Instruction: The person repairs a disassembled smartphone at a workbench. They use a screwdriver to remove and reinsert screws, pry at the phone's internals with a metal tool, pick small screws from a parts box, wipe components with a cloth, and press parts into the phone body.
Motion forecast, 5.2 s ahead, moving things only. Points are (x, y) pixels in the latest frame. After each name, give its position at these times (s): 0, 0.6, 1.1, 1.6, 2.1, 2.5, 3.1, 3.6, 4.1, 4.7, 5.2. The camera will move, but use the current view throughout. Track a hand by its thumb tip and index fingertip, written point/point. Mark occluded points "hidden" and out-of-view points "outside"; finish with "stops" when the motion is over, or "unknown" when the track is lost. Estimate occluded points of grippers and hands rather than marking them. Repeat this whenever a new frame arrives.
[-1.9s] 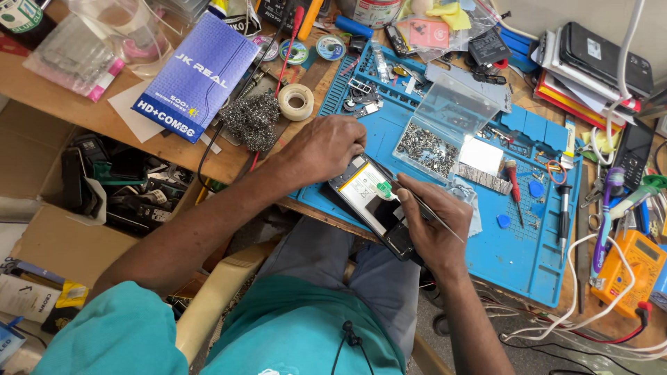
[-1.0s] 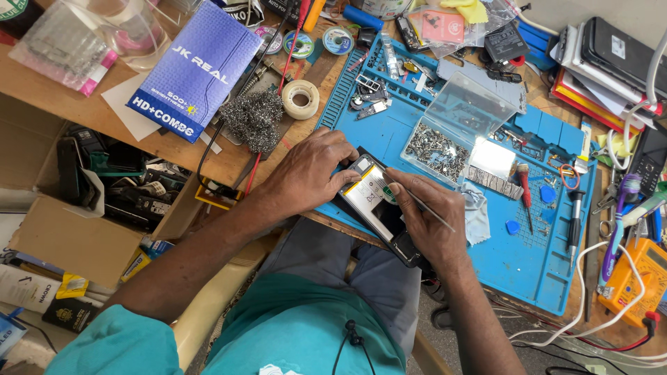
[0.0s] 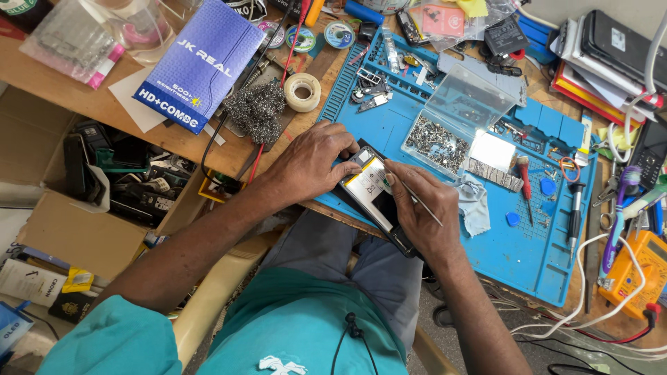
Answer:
metal tweezers: (413, 195) (413, 198) (407, 202) (409, 199) (530, 233) (527, 212) stops
light blue cleaning cloth: (473, 206) (473, 206) (473, 206) (473, 206) (473, 206) (473, 206) (456, 216) (439, 208) (409, 191) (459, 218) (422, 203)
left hand: (357, 170)/(349, 153) (358, 170)/(350, 154) (357, 168)/(352, 153) (358, 168)/(351, 152) (361, 154)/(358, 142) (369, 141)/(364, 136) (372, 237)/(404, 208) stops
right hand: (389, 178)/(387, 161) (392, 177)/(388, 164) (383, 181)/(379, 166) (385, 175)/(382, 162) (488, 186)/(478, 176) (517, 211)/(533, 203) (468, 225)/(466, 210) (434, 211)/(435, 208) (423, 197)/(425, 197) (460, 227)/(460, 213) (428, 208)/(431, 207)

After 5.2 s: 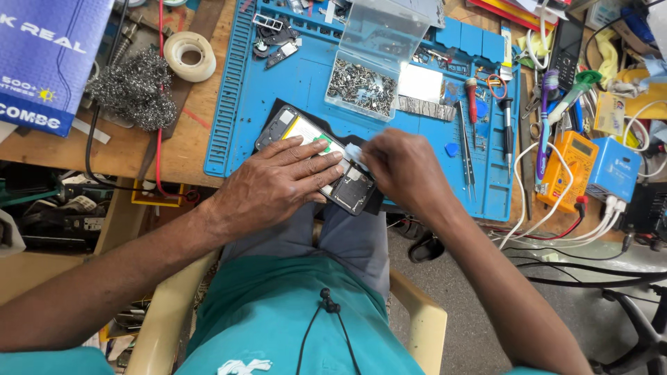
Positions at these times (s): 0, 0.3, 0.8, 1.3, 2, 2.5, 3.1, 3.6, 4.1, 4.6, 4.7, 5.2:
light blue cleaning cloth: (356, 155) (345, 151) (372, 163) (296, 110) (303, 122) (306, 126) (273, 125) (259, 88) (255, 94) (313, 107) (323, 111) (358, 134)
right hand: (368, 158)/(371, 156) (356, 145)/(355, 140) (381, 168)/(380, 161) (307, 108)/(309, 108) (312, 109)/(319, 111) (311, 112)/(320, 116) (292, 127)/(283, 123) (290, 130)/(274, 125) (293, 125)/(283, 119) (330, 128)/(340, 128) (335, 131)/(343, 130) (368, 154)/(371, 154)

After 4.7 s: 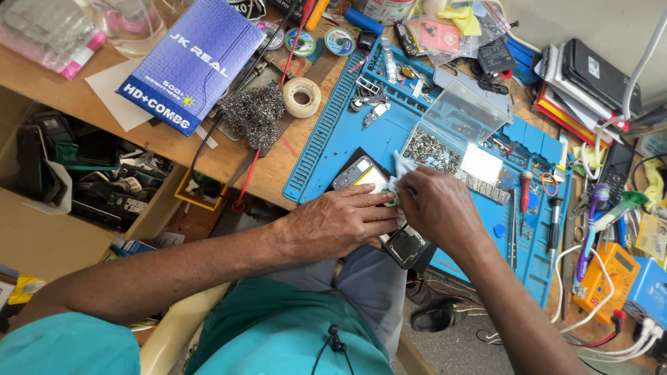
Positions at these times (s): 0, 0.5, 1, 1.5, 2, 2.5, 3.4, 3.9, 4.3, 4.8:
light blue cleaning cloth: (401, 171) (425, 198) (433, 204) (415, 193) (440, 221) (461, 261) (415, 208) (417, 217) (417, 202) (476, 219)
left hand: (374, 249)/(398, 223) (375, 249)/(398, 223) (372, 247)/(399, 223) (368, 247)/(396, 223) (370, 248)/(401, 223) (378, 248)/(409, 207) stops
right hand: (398, 188)/(404, 189) (423, 216)/(425, 217) (425, 221)/(429, 224) (411, 207)/(420, 213) (432, 241)/(435, 242) (459, 269)/(461, 262) (421, 213)/(426, 213) (422, 211)/(425, 213) (424, 203)/(428, 203) (483, 209)/(481, 205)

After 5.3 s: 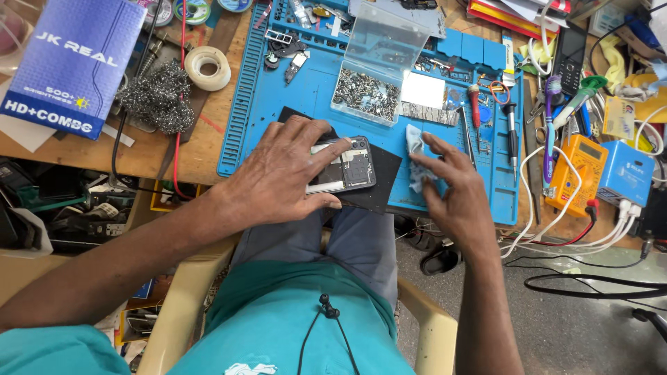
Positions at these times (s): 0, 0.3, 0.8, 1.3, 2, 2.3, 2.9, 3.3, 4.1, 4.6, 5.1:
metal tweezers: (469, 146) (469, 146) (469, 146) (474, 201) (414, 201) (407, 195) (398, 193) (412, 197) (409, 201) (417, 198) (496, 144)
light blue cleaning cloth: (419, 158) (433, 156) (426, 160) stops
left hand: (335, 209)/(346, 141) (319, 208)/(330, 140) (339, 211)/(352, 160) (379, 246)/(388, 213) (349, 204)/(357, 150) (347, 200)/(355, 153) (347, 202)/(354, 156) (347, 200)/(356, 154) (346, 201)/(355, 155) (346, 200)/(354, 154) (321, 207)/(325, 138)
right hand: (426, 183)/(414, 153) (473, 170)/(465, 158) (491, 163)/(497, 153) (454, 213)/(469, 201) (382, 174)/(386, 162) (377, 169)/(380, 158) (373, 164)/(374, 152) (382, 170)/(386, 160) (378, 170)/(381, 162) (382, 172)/(385, 163) (462, 171)/(476, 153)

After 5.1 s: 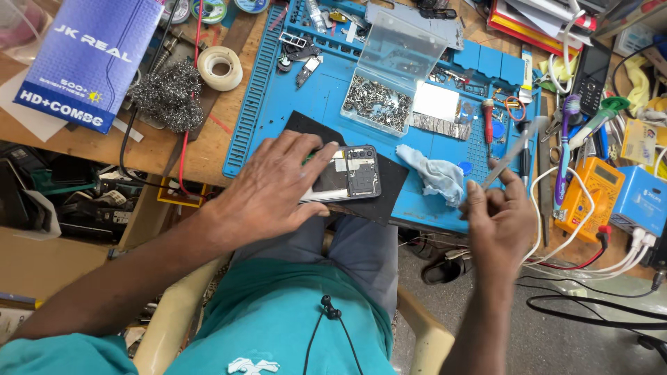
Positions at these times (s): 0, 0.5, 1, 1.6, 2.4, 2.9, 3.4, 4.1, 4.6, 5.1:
light blue cleaning cloth: (435, 174) (428, 155) (351, 159) (372, 146) (401, 153) (357, 167) (363, 168) (296, 149) (315, 137) (361, 168)
left hand: (324, 214)/(332, 145) (309, 214)/(308, 146) (306, 214)/(305, 147) (307, 216)/(305, 149) (291, 206)/(314, 146) (294, 207)/(327, 166) (297, 204)/(313, 161) (293, 195)/(301, 173) (292, 195)/(299, 173) (294, 204)/(299, 175)
right hand: (469, 186)/(486, 169) (436, 162)/(435, 147) (387, 169)/(372, 156) (378, 154)/(383, 151) (407, 147)/(408, 141) (367, 166)/(366, 161) (380, 172)/(378, 167) (305, 134)/(302, 130) (311, 137)/(310, 135) (374, 164)/(383, 166)

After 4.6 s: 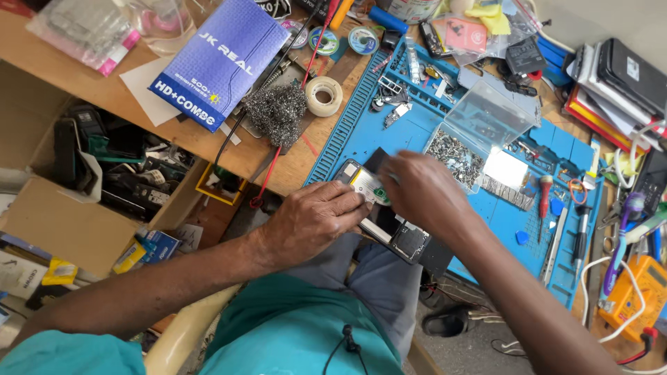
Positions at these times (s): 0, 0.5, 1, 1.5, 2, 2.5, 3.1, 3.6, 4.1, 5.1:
metal tweezers: (552, 252) (552, 252) (546, 258) (631, 295) (488, 283) (477, 287) (475, 283) (466, 249) (433, 214) (429, 206)
light blue cleaning cloth: (387, 177) (418, 214) (545, 222) stops
left hand: (353, 226)/(366, 207) (353, 234)/(365, 209) (334, 218)/(358, 159) (352, 226)/(388, 174) (383, 254)/(411, 222) (382, 256)/(409, 222) (384, 256)/(410, 222) (376, 242)/(400, 220) (375, 241)/(398, 223) (382, 240)/(396, 225)
right hand: (381, 175)/(379, 172) (430, 212)/(438, 216) (539, 252)/(552, 239) (635, 303)/(666, 280) (467, 259)/(471, 248) (455, 259)/(458, 248) (451, 252)/(451, 236) (434, 217)/(430, 203) (408, 192)/(404, 180) (400, 186)/(396, 173)

